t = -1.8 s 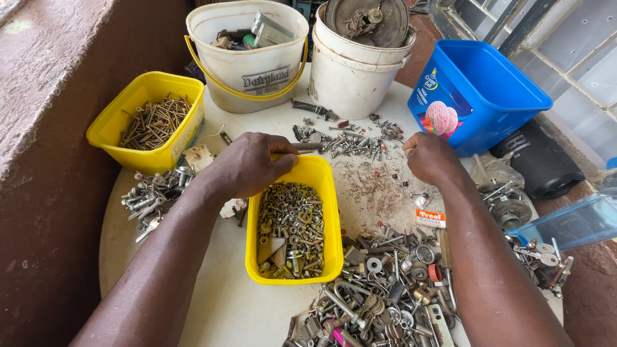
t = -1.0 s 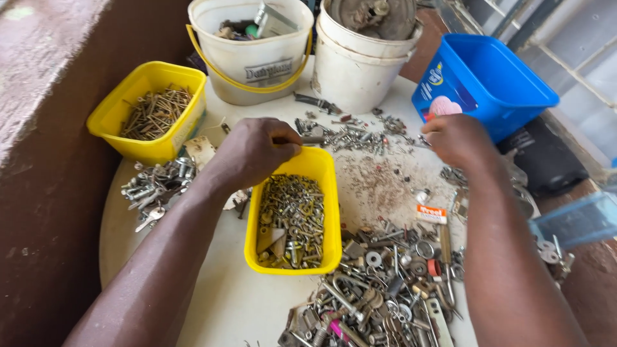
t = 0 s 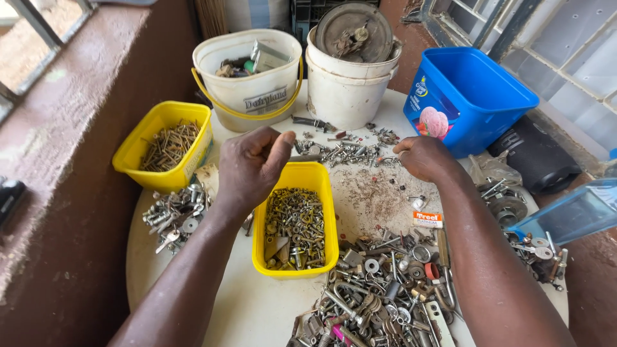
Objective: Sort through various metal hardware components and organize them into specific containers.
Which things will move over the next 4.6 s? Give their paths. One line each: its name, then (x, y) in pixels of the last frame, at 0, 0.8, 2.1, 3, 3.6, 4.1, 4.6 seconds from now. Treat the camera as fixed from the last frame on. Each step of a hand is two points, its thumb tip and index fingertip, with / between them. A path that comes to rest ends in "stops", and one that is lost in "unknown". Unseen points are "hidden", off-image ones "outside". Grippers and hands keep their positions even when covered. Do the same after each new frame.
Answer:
yellow plastic tub of small screws and nuts: (295, 221) (295, 221) (287, 226) (292, 222) (286, 227) stops
left hand: (289, 134)/(285, 155) (269, 116)/(275, 112) (281, 172)/(287, 173) (284, 170)/(291, 171) (282, 173)/(287, 174) stops
right hand: (402, 156)/(392, 154) (400, 159)/(388, 156) (392, 160)/(383, 158) (333, 170)/(330, 169) (361, 158)/(349, 157) (355, 172)/(347, 172) (358, 175)/(350, 176)

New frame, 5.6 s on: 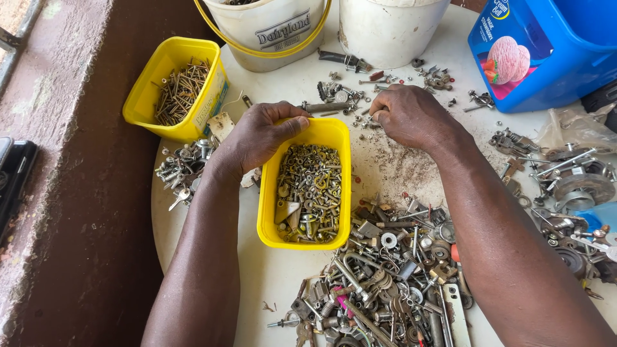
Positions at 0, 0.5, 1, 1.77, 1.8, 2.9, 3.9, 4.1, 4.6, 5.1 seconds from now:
right hand: (377, 110)/(374, 115) (366, 107)/(356, 111) (386, 112)/(378, 110) (364, 98)/(355, 102) (366, 103)/(358, 106) (335, 109)/(327, 111) (361, 82)/(353, 82) (359, 112)/(353, 106) (361, 114)/(354, 108) (353, 115)/(349, 115)

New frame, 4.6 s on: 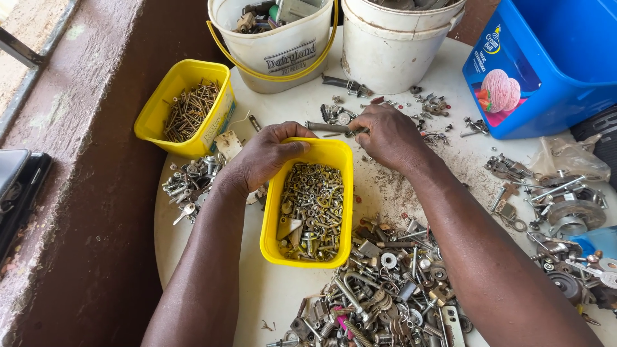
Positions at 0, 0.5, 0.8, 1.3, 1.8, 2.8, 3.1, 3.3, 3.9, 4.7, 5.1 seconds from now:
right hand: (359, 136)/(352, 130) (352, 137)/(348, 136) (354, 140)/(350, 138) (356, 137)/(356, 143) (358, 124)/(359, 130) (359, 124)/(363, 135) (394, 122)/(393, 129) (406, 143)/(393, 146) (383, 147)/(374, 152) (389, 110)/(381, 111) (381, 137)/(375, 138)

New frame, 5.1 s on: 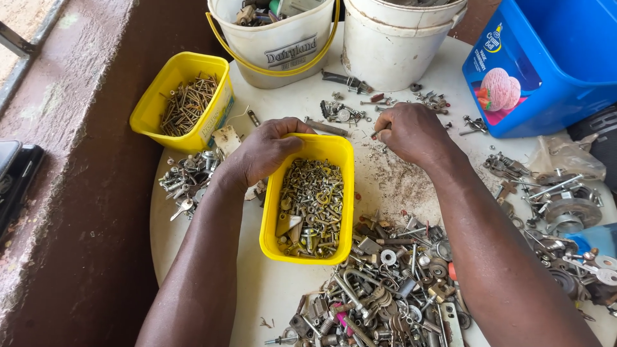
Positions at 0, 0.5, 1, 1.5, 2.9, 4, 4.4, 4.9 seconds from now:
right hand: (382, 133)/(376, 133) (384, 129)/(377, 134) (394, 118)/(385, 117) (385, 130)/(380, 128) (395, 113)/(389, 111) (349, 126)/(336, 125) (402, 118)/(396, 117) (388, 124)/(383, 134)

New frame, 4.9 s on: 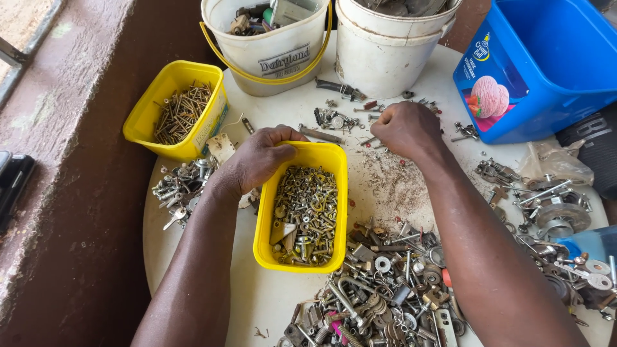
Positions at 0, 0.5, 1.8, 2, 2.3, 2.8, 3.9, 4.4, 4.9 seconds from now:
right hand: (380, 130)/(376, 140) (366, 124)/(363, 129) (199, 84)/(179, 74) (290, 72)/(274, 66) (421, 110)/(410, 109) (388, 136)/(394, 133) (386, 160)/(385, 161) (376, 232)/(372, 234) (412, 149)/(401, 143)

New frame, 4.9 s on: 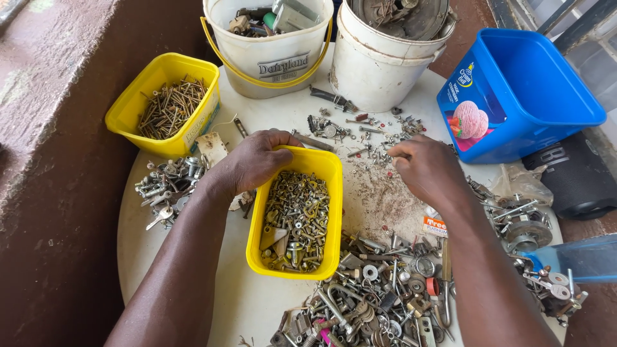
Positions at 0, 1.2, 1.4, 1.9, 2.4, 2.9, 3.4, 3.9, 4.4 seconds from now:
right hand: (402, 161)/(391, 154) (385, 154)/(378, 153) (364, 154)/(354, 148) (371, 167)/(368, 166) (372, 135)/(362, 136) (382, 152)/(375, 148) (380, 146)/(376, 143) (377, 153)/(372, 152) (373, 152)/(371, 153)

